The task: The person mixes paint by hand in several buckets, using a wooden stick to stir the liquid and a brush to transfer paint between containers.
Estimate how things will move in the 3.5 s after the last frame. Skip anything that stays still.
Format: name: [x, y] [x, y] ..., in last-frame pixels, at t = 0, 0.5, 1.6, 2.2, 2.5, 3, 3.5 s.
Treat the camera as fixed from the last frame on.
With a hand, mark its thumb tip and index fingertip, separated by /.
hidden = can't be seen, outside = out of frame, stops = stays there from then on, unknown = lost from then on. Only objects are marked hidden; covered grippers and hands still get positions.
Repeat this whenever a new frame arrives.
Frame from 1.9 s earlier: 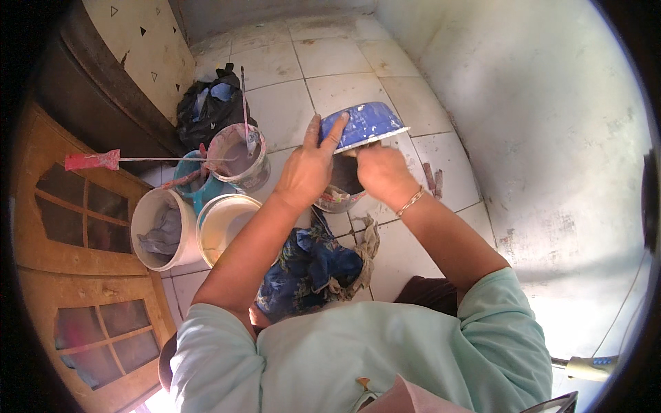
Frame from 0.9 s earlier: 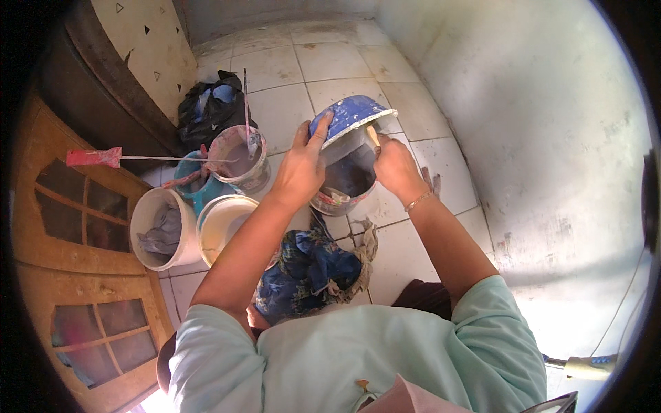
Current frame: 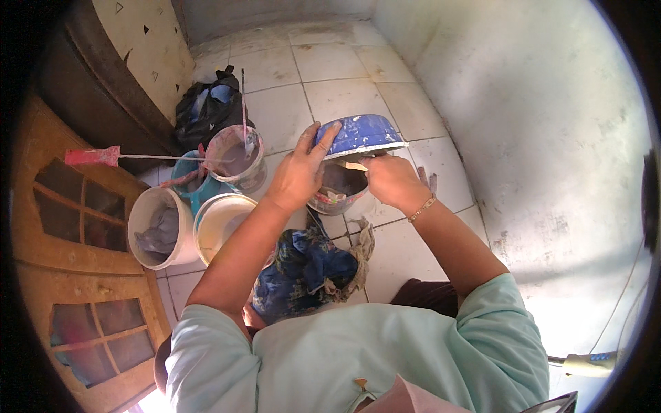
blue plastic paint bowl: [360, 136] [354, 125] [317, 104] [306, 113] [311, 123] [316, 119] [413, 145]
wooden paintbrush with red tip: [355, 166] [353, 173] [364, 160] [341, 110] [346, 101] [434, 204] [434, 204]
left hand: [316, 163]/[336, 122] [309, 158]/[327, 116] [287, 140]/[275, 97] [276, 131]/[286, 132] [267, 130]/[275, 135] [270, 127]/[277, 132] [377, 152]/[380, 153]
right hand: [374, 174]/[369, 170] [375, 180]/[373, 176] [384, 165]/[382, 165] [373, 120]/[361, 108] [379, 92]/[363, 81] [408, 62]/[413, 55] [481, 142]/[468, 149]

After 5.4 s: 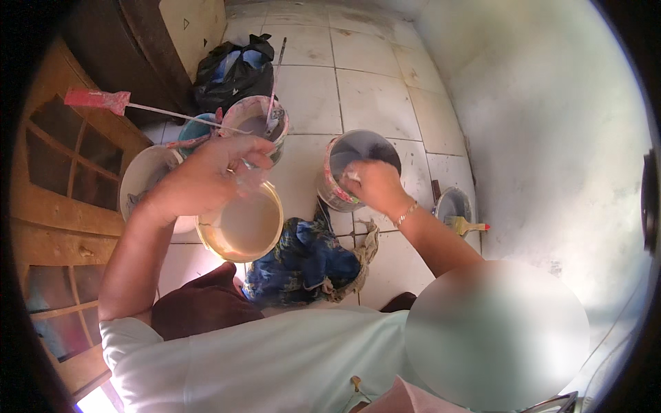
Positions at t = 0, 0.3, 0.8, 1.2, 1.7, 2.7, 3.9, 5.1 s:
wooden stirring stick: [352, 177] [366, 160] [348, 161] [373, 185] [381, 178] [376, 169] [349, 172] [370, 158]
left hand: [257, 184]/[268, 156] [225, 183]/[236, 152] [218, 187]/[228, 153] [212, 188]/[223, 155] [211, 186]/[223, 156] [223, 183]/[234, 159] [234, 189]/[242, 162] [240, 188]/[252, 162]
right hand: [345, 190]/[345, 171] [372, 154]/[381, 148] [349, 153]/[360, 150] [373, 179]/[381, 175] [387, 167]/[395, 164] [384, 159]/[392, 155] [354, 169]/[362, 165] [384, 158]/[395, 156]

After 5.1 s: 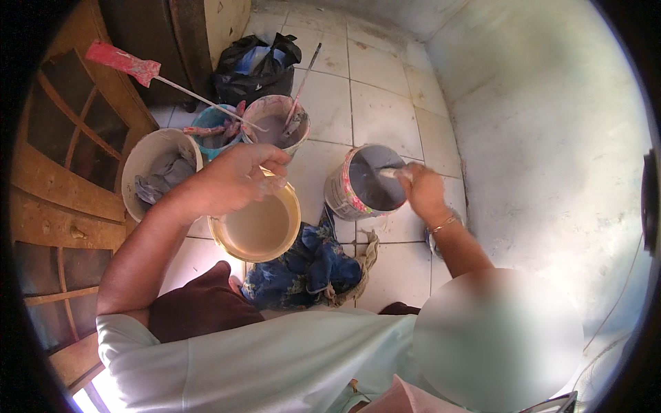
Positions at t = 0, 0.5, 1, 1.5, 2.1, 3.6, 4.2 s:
wooden stirring stick: [388, 172] [386, 172] [391, 157] [363, 170] [365, 163] [368, 164] [382, 177]
left hand: [273, 184]/[285, 161] [272, 189]/[284, 163] [271, 190]/[276, 166] [272, 193]/[282, 169] [277, 203]/[287, 186] [283, 213]/[290, 192] [274, 215]/[285, 193]
right hand: [399, 174]/[408, 174] [399, 168]/[407, 167] [397, 152]/[407, 151] [363, 164]/[373, 164] [367, 160]/[376, 160] [369, 162]/[374, 163] [386, 162]/[390, 160]

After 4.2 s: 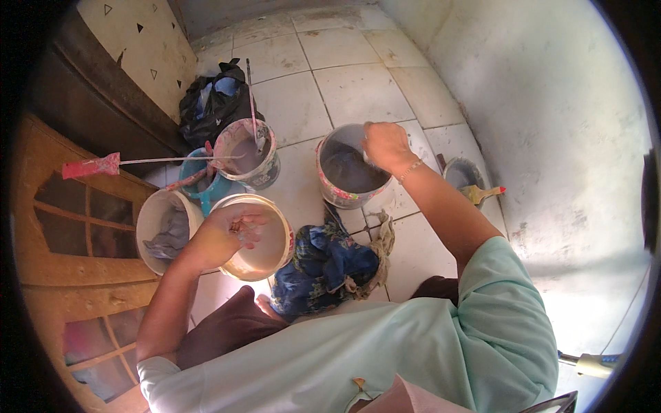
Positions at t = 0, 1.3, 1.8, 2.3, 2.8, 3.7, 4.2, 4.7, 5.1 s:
wooden stirring stick: [366, 156] [348, 148] [354, 148] [357, 157] [438, 134] [435, 141] [409, 176] [416, 172] [407, 174]
red-rimmed bucket of dark grey paint: [352, 166] [352, 166] [352, 166] [352, 166] [351, 166] [363, 165] [383, 174] [390, 176] [390, 176]
left hand: [255, 235]/[264, 211] [257, 233]/[264, 212] [250, 240]/[269, 216] [296, 179]/[293, 179] [318, 171]/[316, 177] [345, 186]/[334, 185] [374, 200]/[358, 192] [382, 200]/[367, 192] [385, 204]/[368, 196]
right hand: [363, 139]/[368, 136] [349, 144]/[358, 140] [355, 142]/[364, 139] [366, 139]/[376, 138] [476, 123]/[475, 122] [476, 128]/[472, 126] [417, 164]/[417, 160] [429, 160]/[430, 160] [410, 176]/[408, 171]

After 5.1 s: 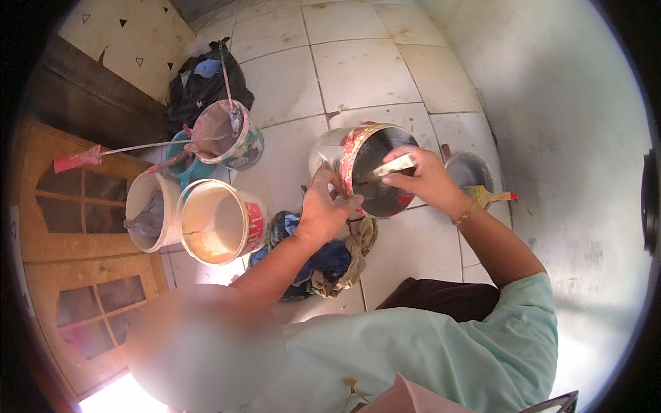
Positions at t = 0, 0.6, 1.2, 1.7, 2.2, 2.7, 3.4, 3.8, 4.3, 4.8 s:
wooden stirring stick: [388, 168] [395, 163] [389, 176] [386, 175] [386, 170] [389, 171] [452, 143] [480, 138] [378, 138] [363, 171]
red-rimmed bucket of dark grey paint: [368, 169] [369, 169] [368, 166] [365, 160] [363, 165] [367, 165] [362, 157] stops
left hand: [359, 201]/[341, 190] [355, 195]/[338, 184] [349, 193]/[335, 182] [347, 186]/[330, 179] [347, 193]/[332, 184] [354, 191]/[335, 182] [341, 182]/[327, 176] [346, 184]/[328, 180] stops
right hand: [390, 172]/[391, 165] [400, 170]/[399, 163] [392, 182]/[395, 177] [386, 177]/[392, 171] [382, 169]/[388, 163] [390, 169]/[394, 164] [505, 146]/[510, 137] [556, 161]/[561, 146] [380, 144]/[383, 135] [359, 178]/[362, 172]

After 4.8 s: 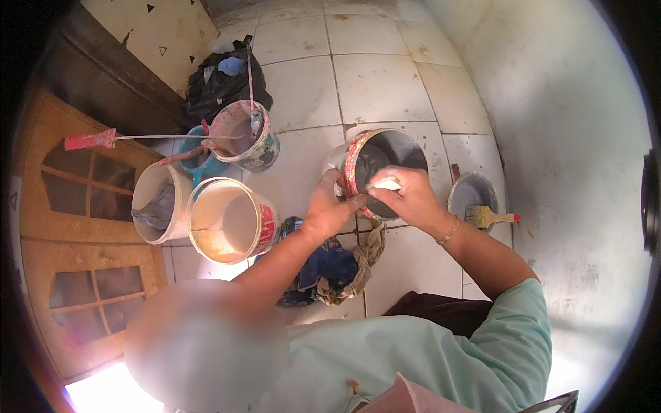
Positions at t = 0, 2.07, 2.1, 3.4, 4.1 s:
wooden stirring stick: [380, 184] [390, 155] [399, 160] [407, 164] [455, 157]
red-rimmed bucket of dark grey paint: [378, 171] [378, 170] [380, 172] [373, 163] [389, 160]
left hand: [362, 197]/[345, 189] [357, 193]/[343, 181] [357, 192]/[343, 181] [350, 173]/[338, 170] [366, 144]/[356, 143]
right hand: [376, 190]/[379, 184] [395, 164]/[399, 160] [400, 162]/[405, 157] [409, 165]/[412, 159] [465, 148]/[466, 146]

